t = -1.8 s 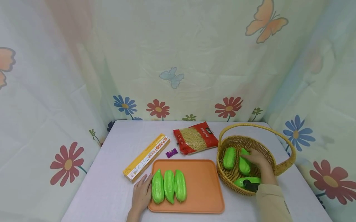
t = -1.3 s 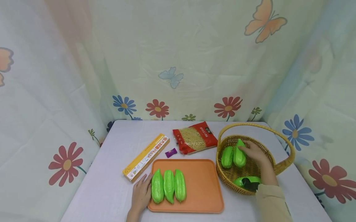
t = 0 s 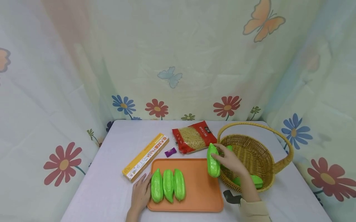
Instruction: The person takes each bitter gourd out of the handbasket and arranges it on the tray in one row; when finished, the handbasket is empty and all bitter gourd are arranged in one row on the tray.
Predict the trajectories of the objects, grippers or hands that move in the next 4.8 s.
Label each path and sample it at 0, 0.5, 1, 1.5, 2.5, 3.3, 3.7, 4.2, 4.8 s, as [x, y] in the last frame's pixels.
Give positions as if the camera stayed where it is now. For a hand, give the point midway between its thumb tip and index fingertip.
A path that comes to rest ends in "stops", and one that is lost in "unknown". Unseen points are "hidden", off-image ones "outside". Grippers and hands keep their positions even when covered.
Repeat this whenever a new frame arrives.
green bitter gourd: [213, 161] [198, 172] [191, 180] stops
green bitter gourd: [229, 150] [229, 150] [229, 150] [229, 150] [229, 150] [229, 150] [229, 150] [229, 150] [227, 157]
right hand: [220, 149] [205, 159] [199, 169] [198, 172] [207, 163] [229, 145] [236, 139] [243, 144] [238, 146]

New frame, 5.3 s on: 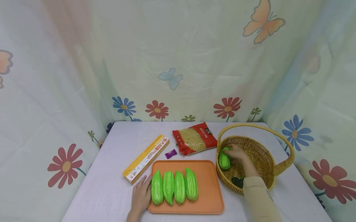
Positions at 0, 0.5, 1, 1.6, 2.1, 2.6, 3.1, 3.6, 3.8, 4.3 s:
green bitter gourd: [224, 159] [225, 152] [225, 148] [223, 153] [217, 162] [209, 175] [203, 181] [203, 184] stops
right hand: [233, 149] [236, 143] [236, 138] [234, 142] [227, 150] [217, 162] [211, 168] [210, 173] stops

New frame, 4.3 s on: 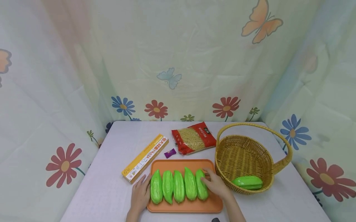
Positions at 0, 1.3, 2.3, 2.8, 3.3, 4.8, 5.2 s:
green bitter gourd: [248, 183] [248, 183] [248, 183] [243, 182] [242, 182] [238, 173] [235, 168]
right hand: [209, 174] [210, 175] [244, 163] [255, 167] [254, 171] [248, 166] [245, 161]

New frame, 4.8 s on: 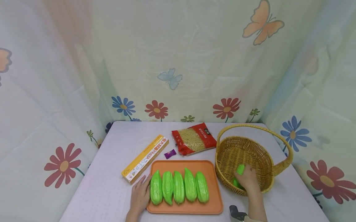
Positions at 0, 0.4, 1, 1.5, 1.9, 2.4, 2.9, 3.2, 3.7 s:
green bitter gourd: [239, 175] [236, 170] [232, 164] [225, 167] [219, 171] [212, 177] [209, 180] [209, 180] hidden
right hand: [249, 168] [245, 163] [242, 156] [233, 158] [226, 164] [217, 172] [215, 175] [214, 176] unknown

